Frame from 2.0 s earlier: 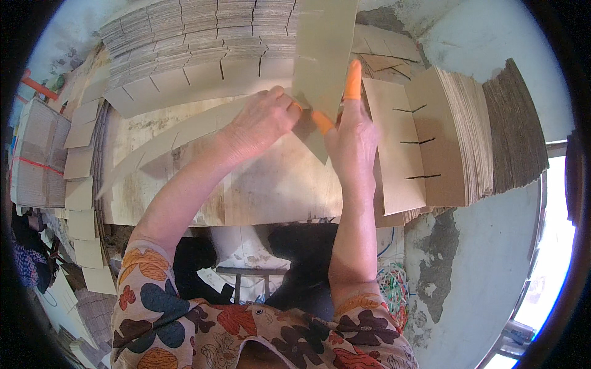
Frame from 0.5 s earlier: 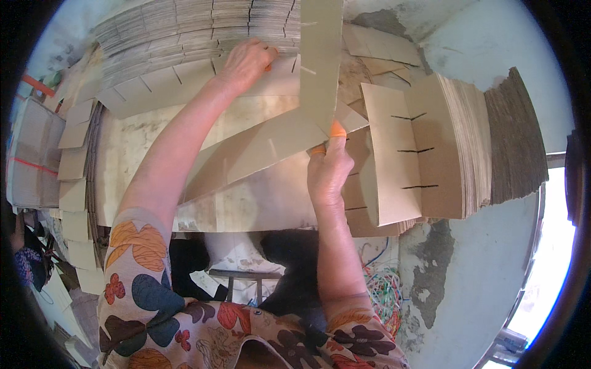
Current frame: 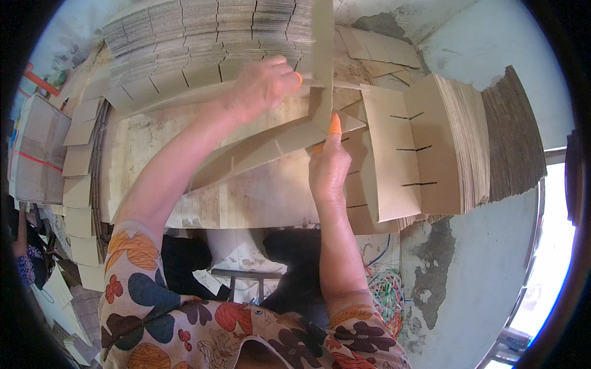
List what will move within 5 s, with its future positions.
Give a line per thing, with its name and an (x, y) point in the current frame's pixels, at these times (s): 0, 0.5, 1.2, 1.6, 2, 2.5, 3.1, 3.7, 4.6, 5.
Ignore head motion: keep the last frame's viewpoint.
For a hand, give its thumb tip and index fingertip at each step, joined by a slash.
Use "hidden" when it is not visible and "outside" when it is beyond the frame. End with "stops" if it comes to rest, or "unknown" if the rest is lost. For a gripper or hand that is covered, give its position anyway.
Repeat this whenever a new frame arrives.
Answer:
short slotted cardboard strip: (321, 72) (324, 80) (318, 88) (315, 92) (312, 124) (296, 180) stops
long slotted cardboard strip: (254, 152) (251, 165) (249, 172) (248, 175) (245, 194) (206, 221) (206, 221) (202, 216) stops
long slotted cardboard strip: (212, 97) (248, 130) (248, 138) (246, 139) (245, 148) (198, 157) stops
long slotted cardboard strip: hidden (204, 78) (199, 86) (205, 87) (216, 94) (203, 137) (187, 129) stops
short slotted cardboard strip: (392, 152) (392, 152) (392, 152) (392, 152) (392, 152) (392, 152) (387, 137) (315, 150) (270, 157) (259, 165)
left hand: (285, 89)/(287, 87) (273, 72)/(268, 48) (268, 67)/(269, 63) (271, 63)/(274, 63) (276, 87)/(268, 81) (227, 115)/(225, 100) (184, 201)/(176, 185) (213, 199)/(210, 190) (230, 198)/(225, 190) (232, 197)/(229, 189)
right hand: (318, 148)/(336, 117) (315, 164)/(339, 127) (314, 173)/(332, 136) (318, 178)/(329, 137) (327, 196)/(332, 149) (339, 187)/(355, 169) (396, 181)/(398, 179) (361, 198)/(380, 153) (318, 189)/(319, 141) (299, 184)/(284, 140)

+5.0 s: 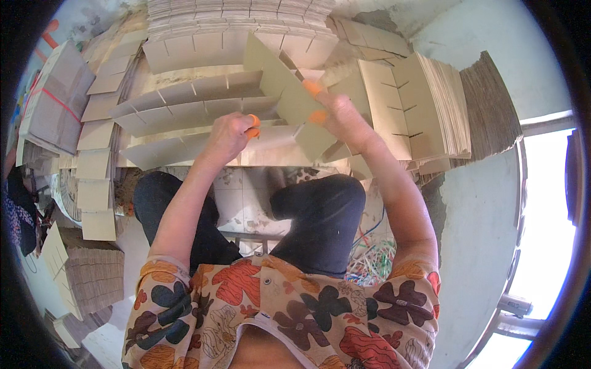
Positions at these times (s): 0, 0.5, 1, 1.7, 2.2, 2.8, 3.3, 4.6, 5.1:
long slotted cardboard strip: (229, 144) (238, 141) (242, 140) (236, 144) (228, 144) (227, 144) (228, 145) (237, 145) (237, 145)
short slotted cardboard strip: (288, 97) (284, 106) (286, 113) stops
short slotted cardboard strip: (382, 111) (382, 111) (382, 108) (397, 68) (264, 87) (261, 92) (262, 93) (251, 119) (251, 119)
short slotted cardboard strip: hidden hidden hidden hidden (378, 109) (378, 109) (378, 109) (382, 97) (394, 71)
left hand: (256, 133)/(255, 125) (256, 134)/(256, 127) (255, 136)/(249, 125) (238, 136)/(231, 121) (242, 137)/(238, 131) (243, 137)/(239, 131) (243, 138)/(238, 134) (229, 136)/(220, 123) (207, 150)/(195, 126)
right hand: (315, 119)/(306, 84) (303, 140)/(294, 107) (371, 139)/(383, 132) (395, 118)/(416, 93) (296, 114)/(299, 71) (292, 106)/(287, 71) (292, 105)/(285, 68) (380, 133)/(389, 131) (393, 109)/(411, 82)

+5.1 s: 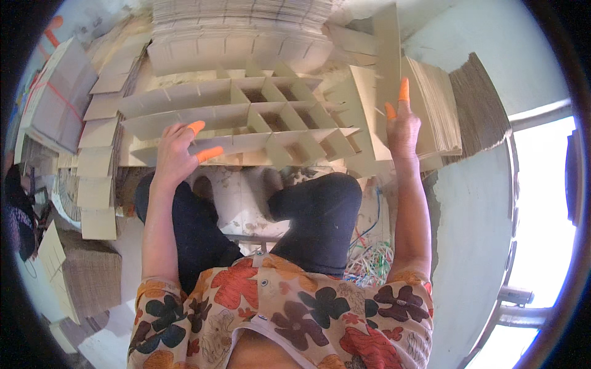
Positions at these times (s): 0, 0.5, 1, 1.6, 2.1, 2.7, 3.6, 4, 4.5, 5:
long slotted cardboard strip: (238, 145) (229, 145) (230, 146) (229, 147) (236, 145) (244, 145) (250, 145) (248, 146) (248, 146) (220, 151)
short slotted cardboard strip: (388, 74) (228, 96) (233, 96) (223, 109) (219, 113) (217, 116) (226, 122) stops
short slotted cardboard strip: hidden (381, 111) (381, 111) (381, 111) (381, 111) (381, 111) (381, 111) (378, 109) (402, 102) (190, 94)
left hand: (212, 147)/(202, 125) (214, 147)/(208, 143) (214, 145)/(208, 142) (214, 145)/(208, 146) (211, 145)/(210, 139) (211, 146)/(207, 145) (214, 147)/(208, 138) (211, 151)/(205, 138) (189, 158)/(177, 137) (179, 153)/(174, 148)
right hand: (388, 110)/(404, 85) (252, 116)/(256, 72) (254, 107)/(253, 66) (233, 119)/(232, 102) (231, 116)/(228, 106) (243, 153)/(230, 123) (374, 150)/(387, 141) (373, 147)/(380, 144) (410, 130)/(411, 125) (257, 123)/(255, 117)

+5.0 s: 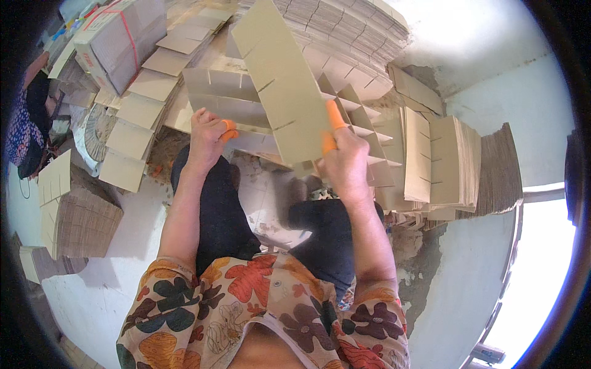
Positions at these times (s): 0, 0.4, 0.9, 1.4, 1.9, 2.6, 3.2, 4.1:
long slotted cardboard strip: (272, 146) (265, 149) (281, 155) (291, 146) (288, 148) (283, 148) (283, 148) (278, 157)
short slotted cardboard strip: (282, 85) (266, 95) (260, 98) (255, 115) (253, 116) (253, 116) (253, 116) hidden
short slotted cardboard strip: (416, 155) (416, 155) (416, 155) (416, 155) (416, 155) (412, 145) (323, 87) (225, 94)
left hand: (235, 134)/(233, 128) (235, 132)/(235, 127) (237, 135)/(235, 128) (235, 132)/(234, 127) (235, 133)/(231, 123) (236, 134)/(229, 120) (221, 130)/(211, 118) (216, 132)/(216, 123)
right hand: (329, 131)/(328, 126) (309, 141)/(309, 137) (293, 157)/(293, 145) (276, 152)/(273, 141) (367, 147)/(380, 136) (411, 181)/(413, 180) (341, 143)/(367, 96) (249, 129)/(249, 106)

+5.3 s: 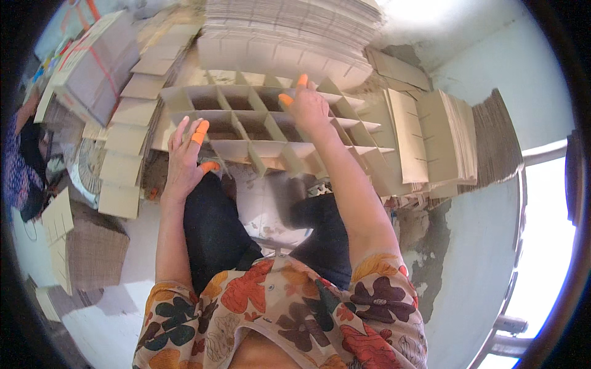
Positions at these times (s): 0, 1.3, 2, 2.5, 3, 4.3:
long slotted cardboard strip: (272, 153) (139, 93) (104, 107) (137, 97) stops
short slotted cardboard strip: (408, 137) (405, 133) (410, 115) (395, 126) (410, 90) (379, 70)
long slotted cardboard strip: (282, 63) (282, 63) (282, 63) (282, 63) (280, 62) (293, 96)
left hand: (210, 166)/(205, 123) (119, 80)/(101, 68) (101, 137)/(96, 116) (156, 109)/(142, 98) (324, 72)/(324, 57) (354, 112)/(355, 107)
right hand: (279, 95)/(298, 87) (384, 156)/(407, 143) (418, 141)/(430, 120) (410, 151)/(414, 147) (411, 115)/(425, 108) (368, 119)/(383, 94)

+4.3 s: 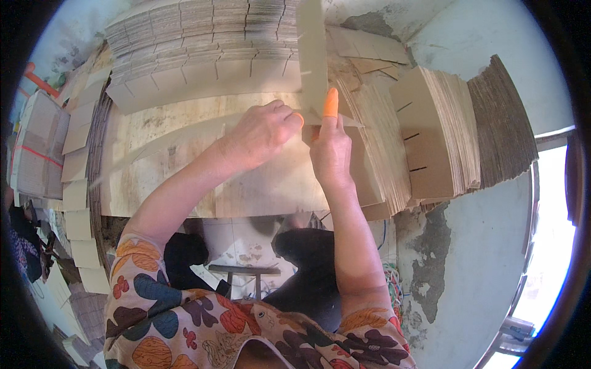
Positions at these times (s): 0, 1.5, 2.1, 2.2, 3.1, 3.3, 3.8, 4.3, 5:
short slotted cardboard strip: (313, 65) (309, 64) (314, 72) (304, 73) (305, 76) (301, 84) (292, 156) (298, 173) (298, 173)
long slotted cardboard strip: (208, 132) (246, 151) (248, 161) (244, 160) (244, 166) (245, 169) (238, 211) (222, 211) (216, 213)
long slotted cardboard strip: (203, 77) (207, 92) (249, 118) (243, 116) (240, 119) (238, 124) (221, 170) (210, 182) (210, 182)
long slotted cardboard strip: hidden (195, 75) (195, 75) (196, 75) (203, 80) (203, 82) (194, 133) (190, 152) (190, 152)
left hand: (291, 133)/(290, 126) (272, 77)/(271, 75) (267, 69)/(260, 45) (261, 66)/(260, 51) (261, 56)/(261, 51) (263, 54)/(261, 49) (246, 110)/(241, 105) (203, 195)/(194, 182) (197, 208)/(190, 202)
right hand: (320, 132)/(334, 95) (317, 142)/(330, 98) (314, 155)/(326, 117) (313, 156)/(324, 115) (314, 158)/(326, 114) (313, 160)/(322, 115) (319, 191)/(315, 158) (368, 173)/(374, 162) (366, 161)/(377, 149)

